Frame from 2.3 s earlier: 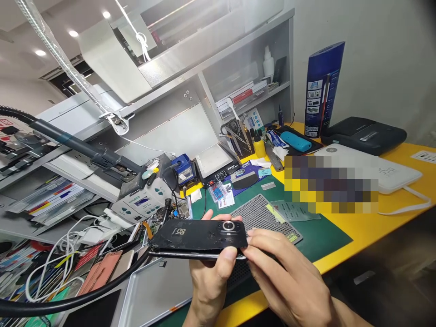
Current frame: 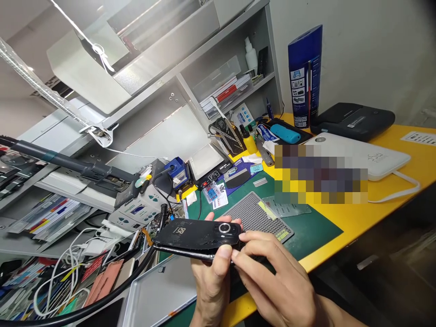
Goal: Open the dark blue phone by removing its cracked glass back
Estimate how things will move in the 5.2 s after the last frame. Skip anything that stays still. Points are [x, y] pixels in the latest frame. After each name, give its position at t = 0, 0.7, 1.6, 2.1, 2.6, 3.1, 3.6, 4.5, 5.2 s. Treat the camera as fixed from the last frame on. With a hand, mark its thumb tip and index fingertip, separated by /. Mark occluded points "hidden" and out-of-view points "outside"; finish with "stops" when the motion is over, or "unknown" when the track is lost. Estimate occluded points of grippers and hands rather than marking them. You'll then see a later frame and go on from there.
dark blue phone with cracked back: [199, 237] [203, 239] [202, 239] [202, 237] [203, 237] [206, 236] [205, 236] [205, 237] [210, 236]
left hand: [224, 242]/[210, 216] [224, 249]/[215, 217] [231, 246]/[214, 215] [232, 240]/[215, 214] [230, 241]/[215, 214] [230, 248]/[220, 213] [227, 247]/[220, 214] [227, 249]/[220, 214] [231, 255]/[226, 216]
right hand: [249, 263]/[233, 256] [254, 259]/[235, 254] [252, 260]/[243, 261] [252, 256]/[241, 260] [254, 260]/[239, 258] [263, 269]/[245, 269] [260, 271]/[243, 259] [257, 269]/[246, 263] [256, 265]/[250, 258]

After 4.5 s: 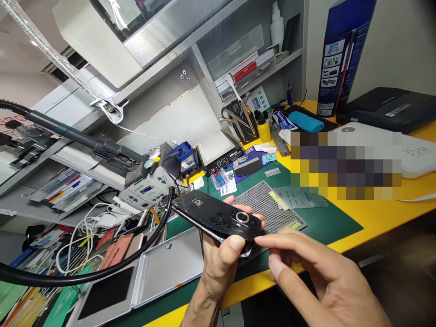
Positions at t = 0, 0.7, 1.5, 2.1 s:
left hand: [240, 234]/[231, 200] [245, 239]/[238, 202] [242, 221]/[241, 206] [236, 228]/[238, 205]
right hand: [271, 256]/[260, 248] [271, 252]/[266, 245] [266, 238]/[252, 231] [266, 247]/[253, 240]

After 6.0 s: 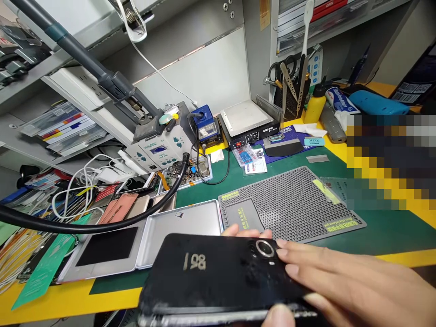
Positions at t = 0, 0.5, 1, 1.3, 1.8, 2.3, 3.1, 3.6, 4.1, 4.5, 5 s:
dark blue phone with cracked back: hidden hidden [231, 271] [243, 265] [242, 250] [252, 248] [262, 246] [246, 221] [243, 192] [239, 192] [239, 195]
clear plastic pry card: [354, 193] [354, 193] [354, 193] [354, 193] [354, 193] [354, 193] [354, 193] [354, 193] [370, 195] [307, 224] [298, 218]

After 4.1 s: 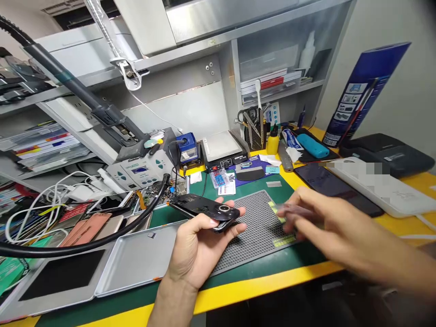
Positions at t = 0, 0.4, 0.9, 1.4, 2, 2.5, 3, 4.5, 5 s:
dark blue phone with cracked back: [204, 211] [202, 212] [203, 213] [203, 215] [204, 215] [204, 214] [203, 217] [202, 219] [196, 219]
clear plastic pry card: [294, 213] [246, 236] [245, 231] [246, 232] [247, 233] [245, 232] [247, 228] [238, 218] hidden
left hand: [219, 221]/[223, 202] [224, 222]/[220, 201] [226, 223]/[223, 204] [233, 228]/[226, 208] [231, 226]/[225, 208] [230, 225]/[227, 208] [235, 229]/[226, 206] [228, 219]/[230, 212] [235, 227]/[227, 201]
right hand: [289, 217]/[284, 216] [258, 241]/[242, 229] [255, 231]/[245, 225] [258, 231]/[246, 227] [255, 231]/[246, 226] [254, 234]/[244, 225] [254, 227]/[248, 225] [256, 222]/[247, 224] [255, 228]/[242, 219]

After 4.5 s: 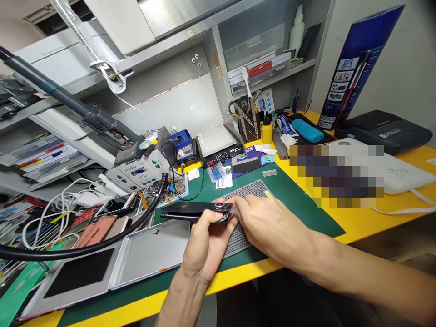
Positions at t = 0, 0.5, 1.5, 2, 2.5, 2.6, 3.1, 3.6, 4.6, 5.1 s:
dark blue phone with cracked back: [198, 213] [192, 213] [191, 212] [190, 215] [189, 216] [189, 215] [188, 225] [210, 195] [199, 201] [202, 202]
clear plastic pry card: [234, 209] hidden hidden hidden hidden hidden [253, 214] hidden hidden hidden
left hand: [222, 211]/[224, 203] [229, 217]/[221, 194] [225, 214]/[222, 196] [225, 214]/[219, 198] [222, 214]/[218, 197] [224, 214]/[218, 196] [234, 227]/[235, 213] [238, 212]/[240, 208] [238, 204]/[231, 196] [239, 208]/[234, 210]

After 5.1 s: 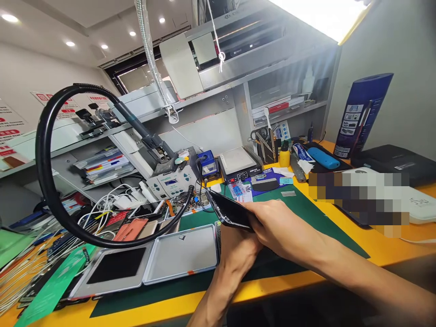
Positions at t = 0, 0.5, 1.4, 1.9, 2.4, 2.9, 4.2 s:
dark blue phone with cracked back: [232, 212] [234, 213] [235, 227] [240, 222] [237, 220] [237, 220] [234, 218]
right hand: [252, 216]/[235, 218] [253, 217]/[232, 215] [262, 221]/[238, 211] stops

